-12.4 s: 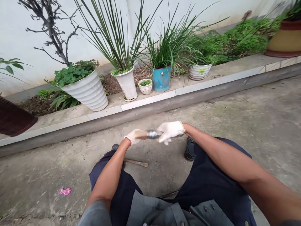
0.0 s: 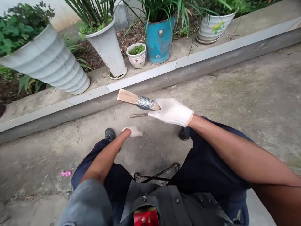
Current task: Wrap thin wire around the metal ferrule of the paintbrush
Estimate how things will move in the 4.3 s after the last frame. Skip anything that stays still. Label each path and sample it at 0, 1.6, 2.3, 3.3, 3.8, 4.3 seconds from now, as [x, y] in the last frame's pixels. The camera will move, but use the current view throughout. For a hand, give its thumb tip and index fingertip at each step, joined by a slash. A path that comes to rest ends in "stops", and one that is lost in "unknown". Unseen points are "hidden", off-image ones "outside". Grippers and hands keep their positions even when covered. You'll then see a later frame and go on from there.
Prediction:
wooden paintbrush with silver wire coil: [155, 106] [164, 111] [168, 122] [166, 120] [157, 128] [161, 113]
left hand: [144, 129]/[140, 131] [146, 133]/[142, 138] [147, 133]/[144, 137] [145, 130]/[140, 135] [140, 125]/[140, 125] [145, 127]/[141, 133]
right hand: [148, 113]/[154, 112] [161, 116]/[163, 112] [166, 130]/[166, 126] [162, 128]/[163, 124] [161, 139]/[164, 134] [158, 119]/[161, 116]

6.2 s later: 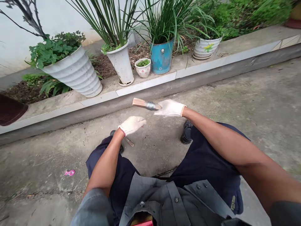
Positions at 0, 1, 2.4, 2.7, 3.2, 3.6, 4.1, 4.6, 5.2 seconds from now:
wooden paintbrush with silver wire coil: [159, 108] [157, 113] [166, 117] [156, 111] [164, 132] [157, 112] [160, 139] [159, 115] [165, 132]
left hand: [145, 121]/[142, 127] [145, 120]/[144, 123] [148, 126]/[145, 130] [145, 122]/[143, 126] [148, 131]/[145, 134] [147, 125]/[144, 130] [145, 125]/[144, 128] [153, 129]/[149, 134] [150, 129]/[146, 132]
right hand: [155, 115]/[160, 114] [155, 122]/[158, 121] [164, 125]/[164, 122] [153, 119]/[158, 118] [166, 137]/[166, 135] [155, 120]/[157, 116] [167, 144]/[168, 140] [157, 120]/[158, 118] [169, 136]/[168, 135]

